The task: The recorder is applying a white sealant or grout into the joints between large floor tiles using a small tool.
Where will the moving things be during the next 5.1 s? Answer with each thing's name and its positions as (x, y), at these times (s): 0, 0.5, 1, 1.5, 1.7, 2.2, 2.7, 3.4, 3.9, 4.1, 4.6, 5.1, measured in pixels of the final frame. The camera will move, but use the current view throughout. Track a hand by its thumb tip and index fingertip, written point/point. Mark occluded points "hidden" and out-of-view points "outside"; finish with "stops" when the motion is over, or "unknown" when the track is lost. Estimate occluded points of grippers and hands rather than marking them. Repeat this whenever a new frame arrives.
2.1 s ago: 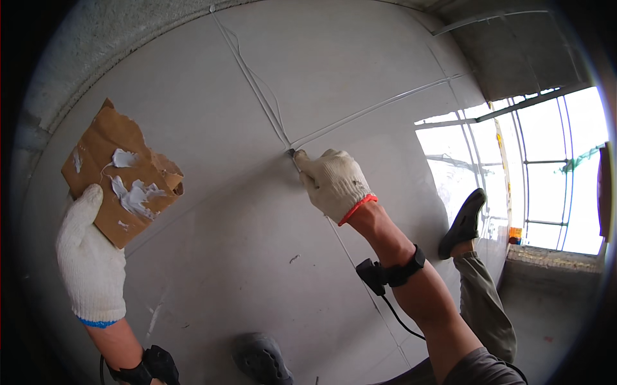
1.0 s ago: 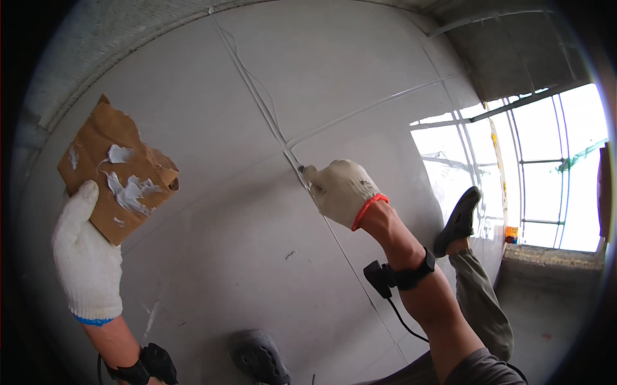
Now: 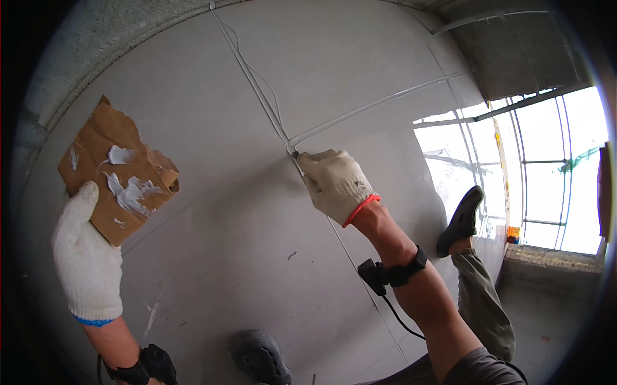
brown cardboard piece smeared with white sealant: (117, 170) (119, 173) (118, 174) (121, 174) (120, 174) (119, 174) (121, 171) (141, 163) (124, 150) (133, 152) (128, 172) (131, 168)
small metal grout smoothing tool: (298, 159) (295, 153) (295, 156) (295, 154) (295, 154) (296, 155) (301, 168) (322, 207) (323, 240) (311, 201) (278, 158) (280, 155)
left hand: (87, 198)/(92, 181) (87, 202)/(94, 185) (90, 206)/(94, 187) (90, 204)/(95, 186) (95, 208)/(93, 186) (97, 211)/(92, 184) (101, 209)/(92, 181) (113, 200)/(111, 173) (99, 184)/(99, 155) (98, 169)/(108, 150) (92, 184)/(108, 174) (95, 183)/(112, 178)
right hand: (312, 171)/(311, 164) (309, 167)/(311, 166) (310, 167)/(308, 168) (311, 166)/(306, 167) (310, 167)/(305, 167) (311, 170)/(309, 169) (321, 183)/(316, 181) (338, 223)/(331, 209) (340, 257)/(332, 240) (325, 222)/(320, 208) (293, 169)/(295, 170) (301, 170)/(299, 168)

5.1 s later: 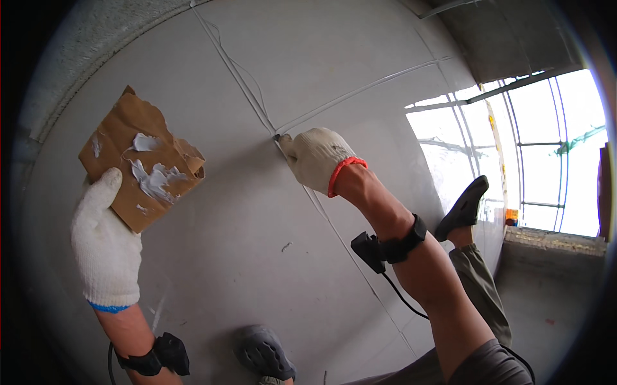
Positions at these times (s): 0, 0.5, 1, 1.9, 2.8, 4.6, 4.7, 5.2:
brown cardboard piece smeared with white sealant: (140, 159) (139, 156) (156, 146) (138, 133) (143, 122) (108, 139) (138, 168) (102, 259)
small metal grout smoothing tool: (280, 142) (293, 162) (321, 193) (337, 246) (361, 295) (464, 232) (429, 247) (266, 149)
left hand: (106, 173)/(120, 170) (105, 170)/(118, 166) (122, 157)/(132, 156) (110, 168)/(110, 140) (119, 161)/(113, 116) (66, 161)/(92, 128) (101, 184)/(122, 153) (78, 273)/(84, 249)
right hand: (300, 155)/(298, 154) (321, 178)/(308, 168) (340, 205)/(329, 188) (354, 260)/(342, 244) (374, 307)/(367, 294) (481, 259)/(466, 230) (444, 268)/(431, 242) (286, 167)/(277, 153)

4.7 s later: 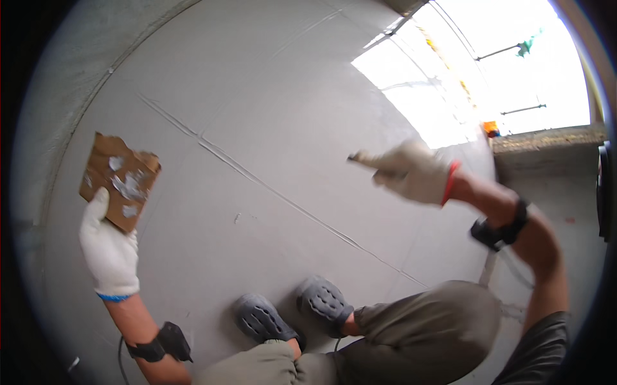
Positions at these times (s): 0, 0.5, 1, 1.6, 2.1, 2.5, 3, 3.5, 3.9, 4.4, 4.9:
brown cardboard piece smeared with white sealant: (120, 179) (114, 261) (116, 262) (117, 259) (119, 260) (120, 258) (114, 257) (110, 255) (106, 252) (107, 248) (87, 251)
small metal grout smoothing tool: (357, 160) (208, 141) (203, 139) (205, 140) (221, 152) (240, 166) (277, 194) (315, 222) (342, 240) (363, 252) (379, 260)
left hand: (100, 192)/(108, 177) (97, 273)/(101, 262) (99, 273)/(103, 265) (100, 271)/(106, 261) (103, 273)/(108, 261) (101, 271)/(107, 260) (95, 270)/(102, 259) (94, 274)/(98, 262) (94, 265)/(101, 250) (91, 265)/(102, 240) (93, 274)/(78, 255)
right hand: (381, 175)/(358, 156) (227, 148)/(218, 141) (220, 142)/(216, 138) (226, 144)/(222, 142) (244, 156)/(241, 156) (266, 169)/(248, 159) (300, 200)/(282, 187) (337, 229)/(321, 218) (363, 249)/(346, 235) (381, 263)/(367, 249) (390, 269)/(382, 258)

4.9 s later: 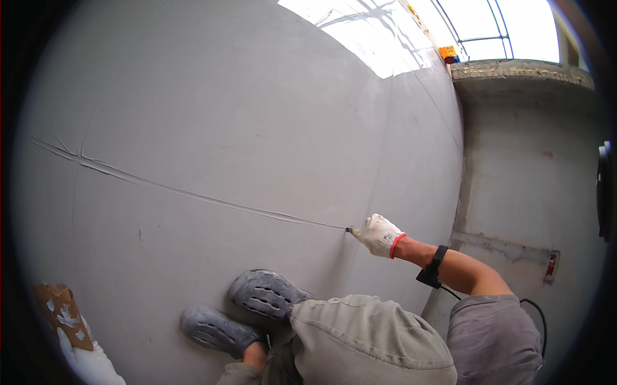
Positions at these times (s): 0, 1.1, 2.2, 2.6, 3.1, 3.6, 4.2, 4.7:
brown cardboard piece smeared with white sealant: (64, 313) (142, 350) hidden outside outside outside (158, 376) (156, 378)
small metal grout smoothing tool: (350, 230) (205, 307) (86, 224) (95, 202) (106, 328) (102, 331) stops
left hand: (76, 332)/(59, 320) (142, 367)/(127, 340) unknown
right hand: (365, 238)/(353, 227) (237, 310)/(204, 308) (94, 213)/(83, 228) (100, 195)/(90, 197) (110, 329)/(107, 324) (112, 337)/(109, 330) stops

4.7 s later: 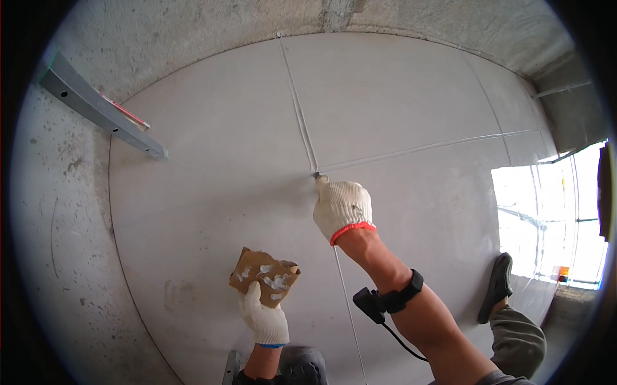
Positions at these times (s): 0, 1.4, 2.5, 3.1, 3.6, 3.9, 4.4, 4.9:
brown cardboard piece smeared with white sealant: (264, 276) (260, 271) (251, 263) (249, 260) (241, 262) (256, 261) (331, 290) (423, 333)
small metal grout smoothing tool: (318, 177) (334, 250) (353, 344) (357, 367) (359, 377) (395, 362) (426, 314) (431, 298)
left hand: (250, 284)/(253, 274) (258, 281)/(248, 274) (242, 269)/(239, 257) (246, 269)/(239, 253) (245, 272)/(233, 254) (244, 271)/(241, 251) (307, 303)/(310, 269) (423, 343)/(432, 313)
right hand: (327, 196)/(328, 187) (345, 272)/(344, 261) (361, 361)/(361, 343) (364, 381)/(365, 368) outside/(367, 378) (402, 375)/(394, 363) (448, 329)/(434, 311) (442, 298)/(435, 293)

